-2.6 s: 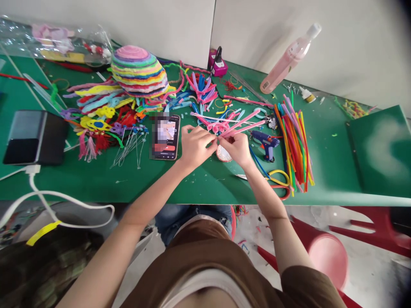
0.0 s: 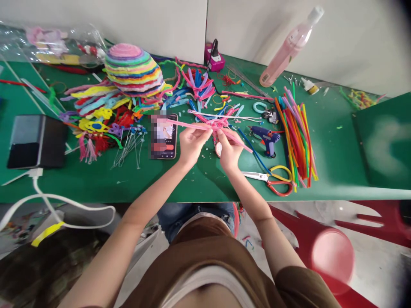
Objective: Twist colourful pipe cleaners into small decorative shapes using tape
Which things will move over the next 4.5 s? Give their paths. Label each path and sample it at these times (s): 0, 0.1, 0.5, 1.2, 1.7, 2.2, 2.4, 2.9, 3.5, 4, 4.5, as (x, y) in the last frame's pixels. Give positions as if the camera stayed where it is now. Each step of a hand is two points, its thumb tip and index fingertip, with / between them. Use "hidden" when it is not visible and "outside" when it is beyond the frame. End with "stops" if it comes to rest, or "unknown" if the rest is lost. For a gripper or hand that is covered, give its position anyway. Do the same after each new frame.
pink pipe cleaner: (214, 128) (218, 130) (214, 143) (211, 130) (214, 136) (215, 136) (215, 139) (215, 148) (218, 141) (216, 141) (219, 140)
left hand: (212, 130)/(209, 127) (211, 132)/(212, 123) (217, 146)/(214, 146) (215, 128)/(213, 131) (219, 137)/(215, 140) (221, 137)/(218, 139) (223, 143)/(217, 146) (223, 154)/(217, 157) (222, 144)/(218, 146) (224, 140)/(215, 145) (221, 141)/(216, 144)
right hand: (220, 129)/(219, 129) (223, 128)/(222, 128) (211, 141)/(211, 136) (219, 130)/(216, 132) (213, 135)/(215, 137) (213, 134)/(215, 137) (214, 137)/(216, 142) (217, 145)/(214, 150) (223, 142)/(220, 146) (221, 141)/(224, 147) (220, 141)/(220, 144)

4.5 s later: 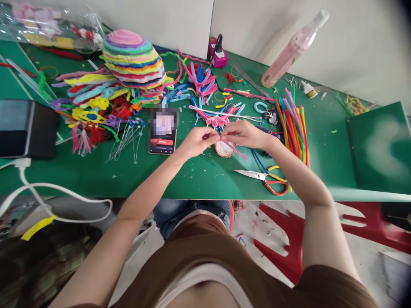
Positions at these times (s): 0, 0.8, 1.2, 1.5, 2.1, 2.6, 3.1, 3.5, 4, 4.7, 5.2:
pink pipe cleaner: (221, 138) (219, 134) (221, 133) (222, 130) (217, 126) (217, 140) (219, 134) stops
left hand: (223, 138)/(218, 142) (223, 131)/(217, 134) (223, 133)/(218, 135) (223, 131)/(218, 134) (217, 131)/(214, 133) (219, 145)/(217, 147) (219, 134)/(217, 134) (223, 137)/(218, 137) (225, 138)/(223, 138) (225, 140)/(221, 138) (223, 140)/(218, 142)
right hand: (222, 139)/(221, 142) (223, 138)/(216, 136) (221, 135)/(219, 136) (219, 131)/(221, 134) (224, 131)/(222, 129) (218, 139)/(216, 142) (218, 135)/(216, 137) (222, 139)/(215, 139) (229, 143)/(220, 141) (224, 138)/(219, 137) (221, 137)/(220, 140)

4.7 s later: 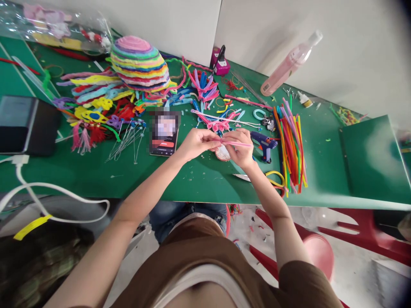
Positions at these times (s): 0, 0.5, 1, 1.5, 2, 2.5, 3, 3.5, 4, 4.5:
pink pipe cleaner: (222, 141) (220, 141) (218, 136) (221, 138) (222, 139) (219, 138) (217, 139) (216, 136) stops
left hand: (226, 145)/(221, 142) (223, 144)/(218, 146) (215, 139)/(217, 141) (222, 137)/(219, 140) (223, 140)/(219, 141) (218, 139)/(216, 142) (219, 140)/(217, 139) (219, 129)/(211, 131) (218, 135)/(213, 137) (218, 135)/(212, 137)
right hand: (224, 142)/(220, 141) (221, 141)/(220, 144) (215, 133)/(220, 141) (220, 132)/(224, 140) (220, 136)/(221, 140) (221, 143)/(219, 137) (218, 144)/(217, 143) (213, 139)/(215, 143) stops

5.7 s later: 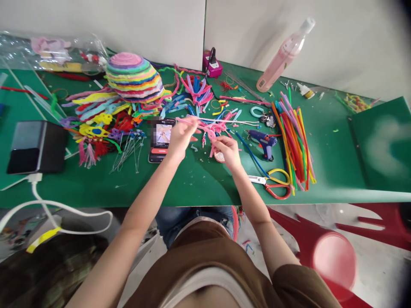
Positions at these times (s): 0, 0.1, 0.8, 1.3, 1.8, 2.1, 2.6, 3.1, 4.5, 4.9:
pink pipe cleaner: (211, 134) (212, 134) (211, 137) (211, 139) (212, 139) (213, 138) (212, 138) (213, 139) (214, 143) (214, 145)
left hand: (198, 121)/(197, 119) (192, 118)/(188, 110) (210, 137)/(208, 138) (214, 138)/(207, 141) (214, 142)/(212, 143) (216, 142)/(213, 142) (216, 140)/(212, 141) (214, 140)/(211, 142) (214, 140)/(213, 143) (216, 148)/(213, 148)

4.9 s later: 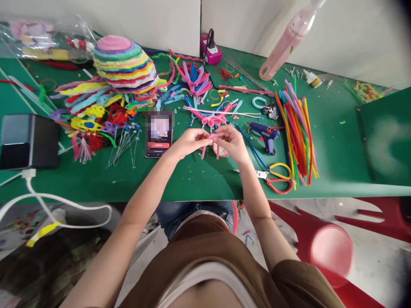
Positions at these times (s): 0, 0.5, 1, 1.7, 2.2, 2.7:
right hand: (212, 139)/(217, 133) (213, 141)/(220, 135) (214, 135)/(223, 133) (211, 138)/(222, 134) (214, 134)/(215, 140) (218, 126)/(219, 134)

